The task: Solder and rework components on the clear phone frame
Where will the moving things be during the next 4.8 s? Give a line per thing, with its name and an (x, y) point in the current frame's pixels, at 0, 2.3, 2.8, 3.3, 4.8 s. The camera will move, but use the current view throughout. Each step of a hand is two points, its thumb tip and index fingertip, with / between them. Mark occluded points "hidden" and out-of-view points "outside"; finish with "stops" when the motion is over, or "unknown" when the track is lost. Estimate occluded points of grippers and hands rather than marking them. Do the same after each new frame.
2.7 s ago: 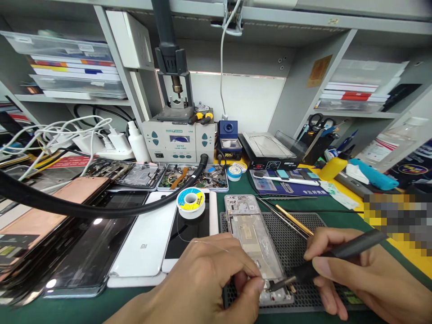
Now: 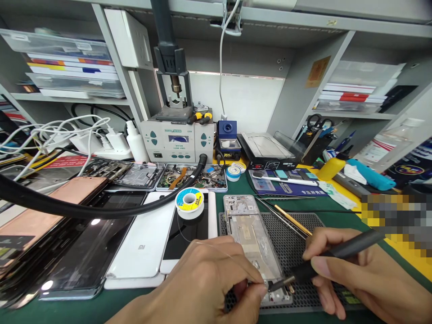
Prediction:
black soldering iron: (331, 258) (368, 251) (374, 255) (419, 267) (347, 279)
thin solder wire: (188, 241) (276, 232) (280, 240) hidden (207, 231)
right hand: (307, 262)/(310, 269) (302, 235)/(280, 207) (301, 229)/(278, 211) (341, 222)/(297, 222) (319, 285)/(322, 278)

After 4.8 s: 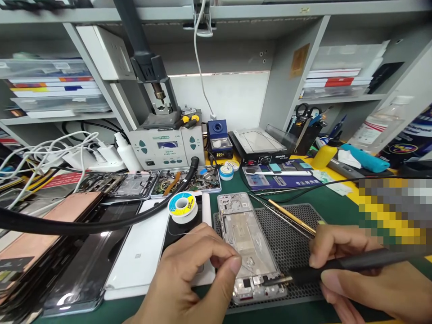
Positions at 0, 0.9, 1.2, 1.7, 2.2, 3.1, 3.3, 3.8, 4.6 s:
left hand: (229, 255)/(240, 273) (232, 267)/(243, 285) (234, 265)/(245, 286) (235, 264)/(247, 282) (236, 265)/(247, 287) (235, 266)/(248, 287) (238, 267)/(251, 285) (239, 270)/(251, 288) (237, 266)/(250, 284)

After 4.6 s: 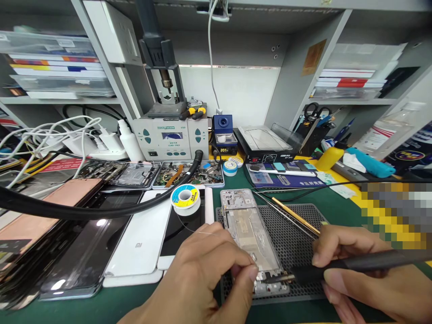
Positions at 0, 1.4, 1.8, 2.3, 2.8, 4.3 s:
left hand: (242, 261)/(255, 280) (246, 266)/(260, 283) (244, 267)/(257, 285) (245, 269)/(257, 285) (246, 268)/(260, 283) (250, 268)/(259, 280)

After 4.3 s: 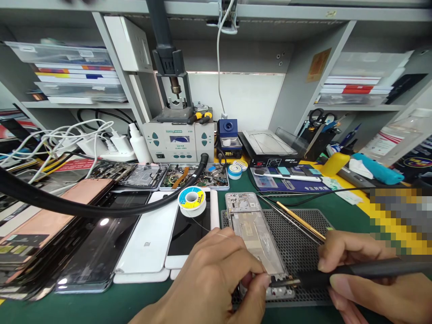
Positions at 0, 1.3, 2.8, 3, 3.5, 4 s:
black soldering iron: (350, 273) (351, 273) (356, 267) (359, 268) (358, 268) (343, 258)
thin solder wire: (206, 229) (206, 230) (196, 257) (198, 256) (201, 241) (205, 238)
left hand: (256, 271)/(264, 283) (254, 275)/(266, 289) (200, 280)/outside (202, 267)/(197, 309) (189, 247)/(192, 258) (212, 241)/(198, 246)
right hand: (323, 279)/(326, 276) (322, 280)/(327, 274) (332, 268)/(327, 267) (334, 270)/(328, 267) (335, 270)/(329, 269) (317, 257)/(316, 261)

